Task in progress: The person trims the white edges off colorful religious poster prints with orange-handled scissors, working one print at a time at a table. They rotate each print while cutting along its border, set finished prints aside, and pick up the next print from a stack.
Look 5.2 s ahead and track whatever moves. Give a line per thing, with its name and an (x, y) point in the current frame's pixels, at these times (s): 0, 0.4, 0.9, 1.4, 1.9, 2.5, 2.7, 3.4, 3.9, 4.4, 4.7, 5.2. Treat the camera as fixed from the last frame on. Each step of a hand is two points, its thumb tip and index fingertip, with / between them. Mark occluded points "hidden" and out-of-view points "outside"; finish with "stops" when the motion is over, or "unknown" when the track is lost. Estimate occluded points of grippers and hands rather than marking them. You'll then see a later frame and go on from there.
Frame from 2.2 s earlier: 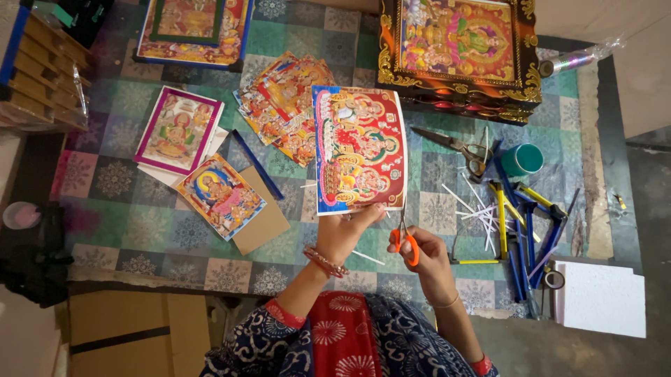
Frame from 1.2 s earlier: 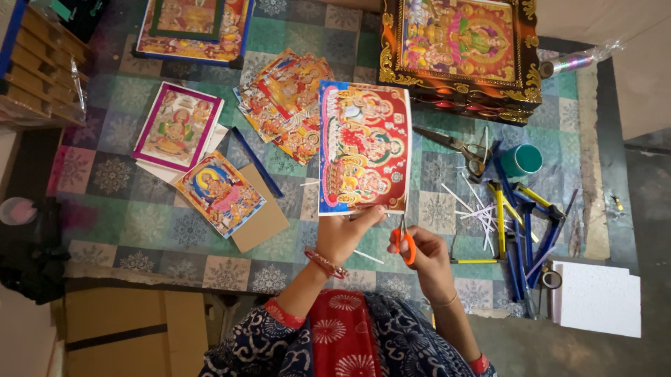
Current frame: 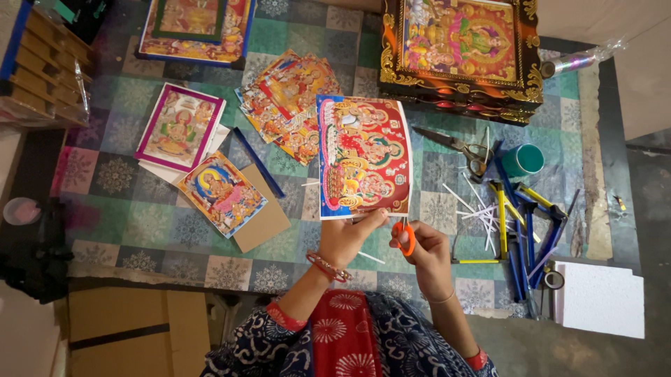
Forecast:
red three-deity poster print: (364, 157) (368, 155) (370, 155) (374, 158) (385, 156) (387, 170) (387, 172) (389, 179) (390, 182) (397, 194) (395, 193) (377, 199)
orange-handled scissors: (407, 230) (408, 228) (410, 224) (414, 218) (420, 216) (427, 221) (432, 219) (436, 211) (439, 205) (448, 199) (447, 193) (418, 191)
left hand: (382, 213)/(379, 197) (381, 215)/(378, 200) (382, 217)/(378, 197) (382, 221)/(381, 202) (377, 224)/(377, 206) (371, 204)/(370, 136) (367, 206)/(369, 142) (369, 214)/(373, 150) (370, 218)/(377, 156) (373, 228)/(383, 163) (371, 227)/(383, 164) (360, 228)/(372, 175)
right hand: (404, 231)/(397, 235) (406, 228)/(398, 233) (409, 221)/(400, 231) (413, 217)/(406, 228) (419, 214)/(412, 223) (422, 221)/(421, 230) (426, 218)/(426, 228) (432, 210)/(422, 213) (434, 203)/(430, 214) (444, 201)/(433, 200) (445, 194)/(435, 195) (418, 188)/(413, 198)

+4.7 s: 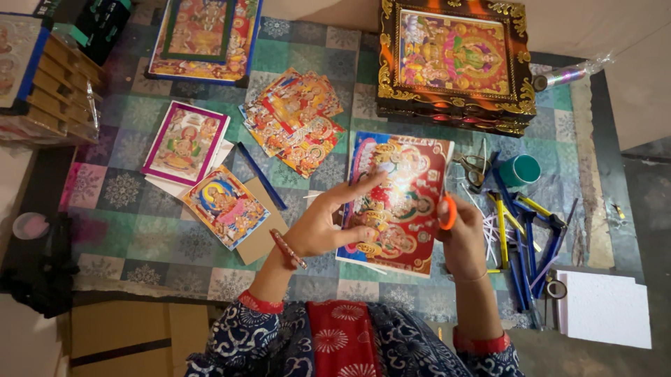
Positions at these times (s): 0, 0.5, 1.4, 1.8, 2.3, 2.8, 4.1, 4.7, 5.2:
red three-deity poster print: (395, 203) (378, 210) (364, 210) (365, 212) (359, 213) stops
orange-handled scissors: (447, 203) (418, 201) (404, 222) (404, 221) (397, 224) (397, 227) (402, 238) stops
left hand: (373, 237)/(383, 175) (361, 239)/(372, 186) (352, 235)/(354, 188) (353, 236)/(355, 188) (354, 229)/(356, 194) stops
right hand: (444, 204)/(435, 205) (418, 199)/(414, 209) (402, 221)/(397, 227) (402, 220)/(398, 227) (396, 224)/(391, 232) (395, 228)/(387, 232) (397, 234)/(393, 235) stops

